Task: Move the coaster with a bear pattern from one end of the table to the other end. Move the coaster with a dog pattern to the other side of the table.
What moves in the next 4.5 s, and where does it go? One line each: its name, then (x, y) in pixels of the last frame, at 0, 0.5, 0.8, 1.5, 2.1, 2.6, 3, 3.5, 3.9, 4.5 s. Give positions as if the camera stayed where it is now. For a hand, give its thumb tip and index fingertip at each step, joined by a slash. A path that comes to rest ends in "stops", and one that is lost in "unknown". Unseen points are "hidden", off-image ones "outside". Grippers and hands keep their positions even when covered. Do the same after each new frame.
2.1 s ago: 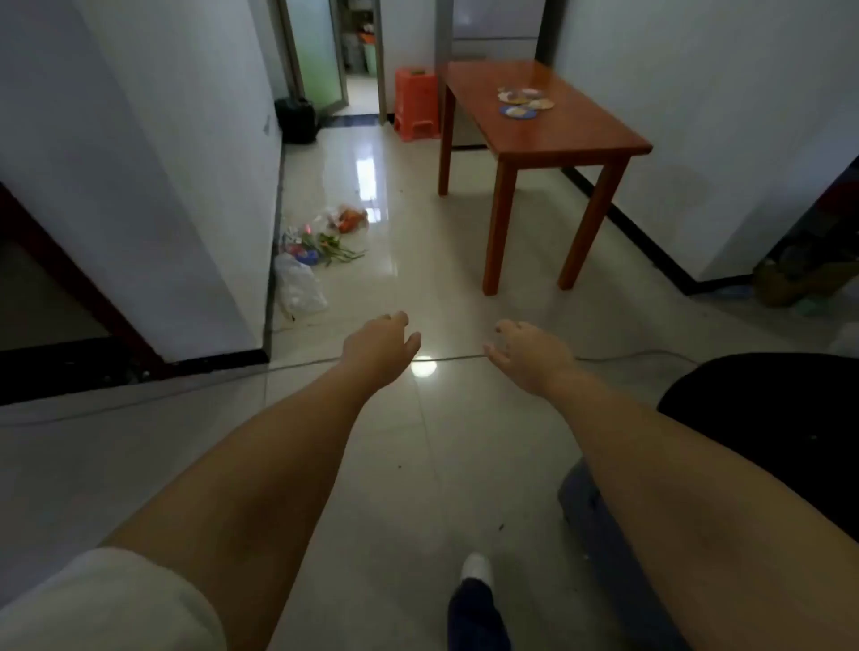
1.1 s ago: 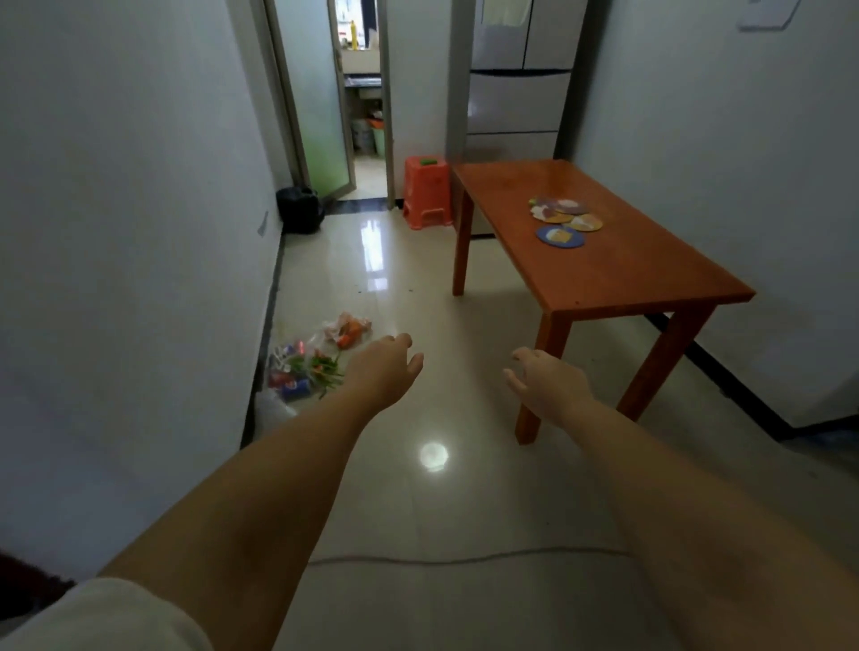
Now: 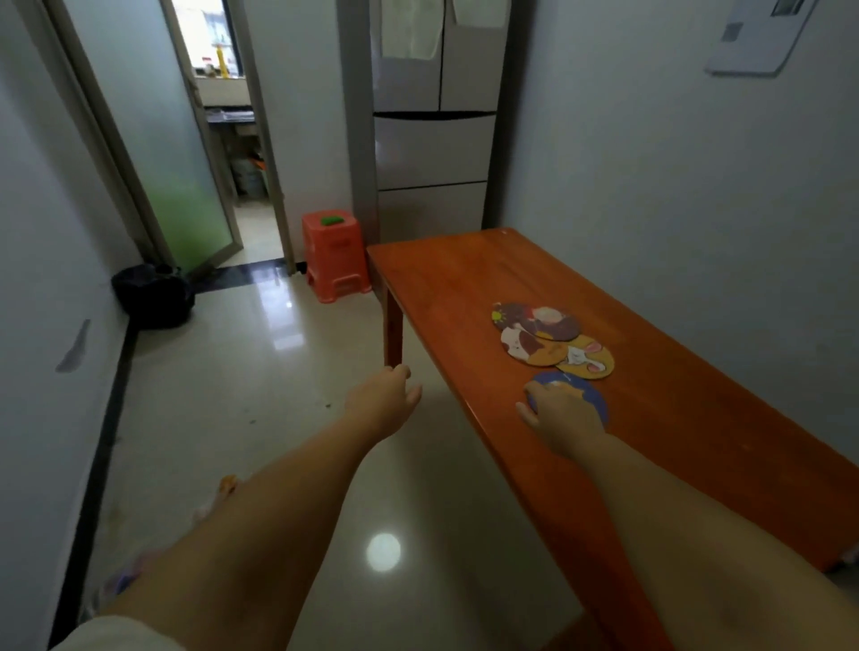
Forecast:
purple coaster with pink bear and balloon: (552, 323) (552, 323) (552, 323) (547, 327) (543, 311) (482, 271) (430, 267) (428, 279) stops
left hand: (420, 381)/(406, 373) (468, 277)/(461, 276) (499, 262)/(495, 261) (533, 308)/(532, 313) (531, 300)/(529, 291) (470, 265)/(465, 255) (426, 258)/(423, 247) (424, 269)/(426, 270) (447, 261)/(449, 261) (533, 309)/(533, 313)
right hand: (516, 399)/(524, 388) (535, 312)/(546, 312) (560, 293)/(572, 296) (566, 335)/(584, 348) (567, 325)/(570, 326) (506, 278)/(509, 278) (450, 279)/(453, 279) (442, 290)/(446, 291) (462, 281)/(466, 284) (566, 350)/(574, 367)

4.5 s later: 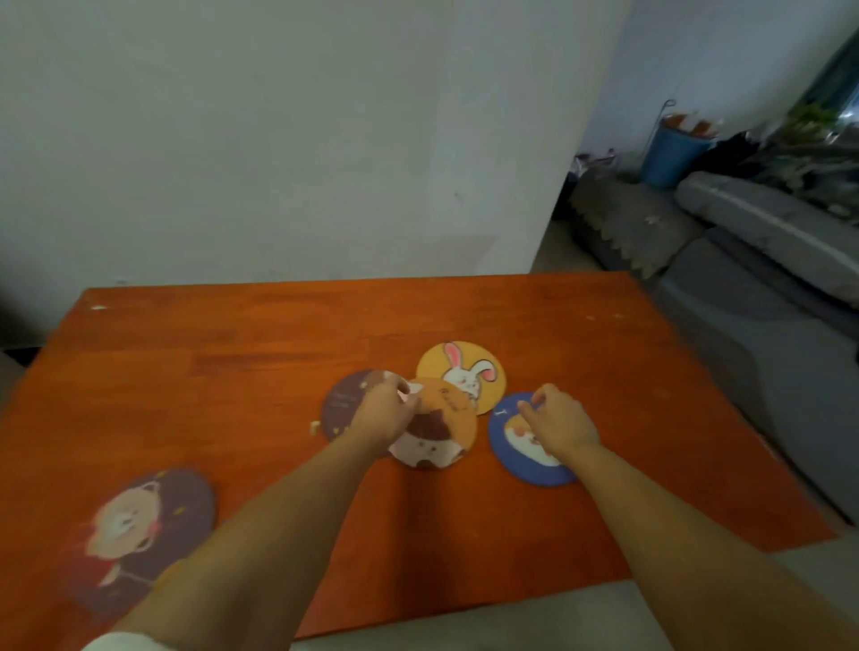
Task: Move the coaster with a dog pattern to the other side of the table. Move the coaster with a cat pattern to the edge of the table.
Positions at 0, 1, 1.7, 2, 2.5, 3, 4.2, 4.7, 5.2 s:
blue dog coaster: (533, 439) (554, 443) (579, 483) stops
orange Meow cat coaster: (431, 423) (431, 423) (431, 423) (431, 423) (431, 421) (464, 395) (794, 384) (686, 323) (663, 355)
left hand: (419, 395)/(407, 395) (511, 422)/(506, 426) (536, 463)/(518, 463) (510, 458)/(491, 455) (384, 416)/(360, 416) (415, 392)/(415, 399) (748, 379)/(753, 384) (662, 337)/(667, 343) (664, 386)/(673, 388)
right hand: (519, 401)/(532, 405) (593, 420)/(592, 425) (605, 462)/(612, 457) (591, 440)/(593, 424) (482, 400)/(486, 416) (503, 386)/(507, 391) (819, 365)/(820, 367) (680, 297)/(685, 297) (631, 332)/(631, 327)

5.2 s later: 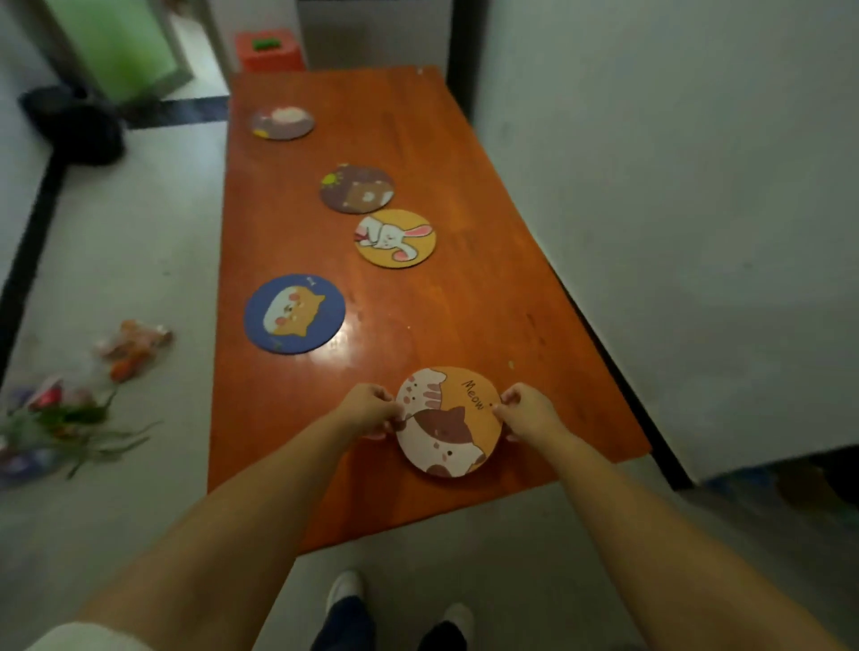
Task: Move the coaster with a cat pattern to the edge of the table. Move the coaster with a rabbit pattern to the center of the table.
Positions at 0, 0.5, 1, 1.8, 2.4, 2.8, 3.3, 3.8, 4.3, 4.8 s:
orange Meow cat coaster: (448, 421) (430, 430) stops
yellow rabbit coaster: (395, 238) (395, 238) (395, 238) (395, 238) (395, 238) (395, 238) (399, 236) (418, 233) (497, 270) (497, 280)
left hand: (400, 413)/(393, 415) (386, 414)/(368, 405) (483, 309)/(473, 313) (516, 205)/(510, 213) (479, 230)/(475, 238) (413, 233)/(411, 241) (383, 262)/(369, 281) (418, 273)/(416, 268) (496, 309)/(494, 308) (493, 319)/(490, 330)
right hand: (494, 404)/(502, 404) (476, 415)/(492, 403) (561, 318)/(572, 313) (568, 204)/(567, 209) (516, 199)/(508, 200) (442, 196)/(436, 197) (394, 210)/(405, 198) (396, 207)/(395, 208) (471, 249)/(468, 246) (475, 255)/(463, 254)

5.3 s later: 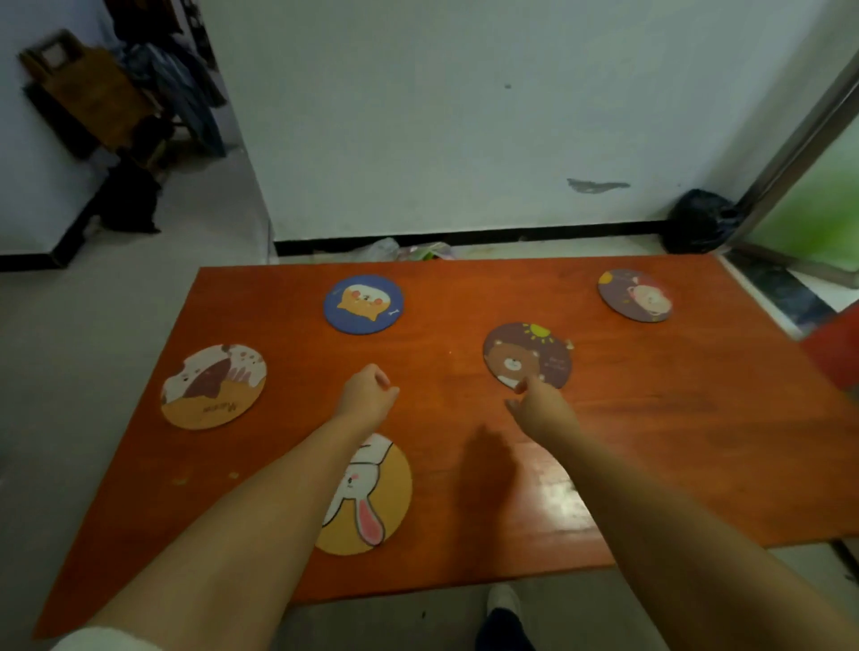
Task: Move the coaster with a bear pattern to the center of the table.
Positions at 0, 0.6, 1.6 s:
dark coaster with brown bear and sun: (528, 356) (525, 361) (644, 373)
left hand: (396, 384)/(388, 387) (494, 349)/(481, 353) (602, 359)/(603, 361)
right hand: (506, 398)/(519, 392) (569, 347)/(572, 349) (677, 360)/(693, 358)

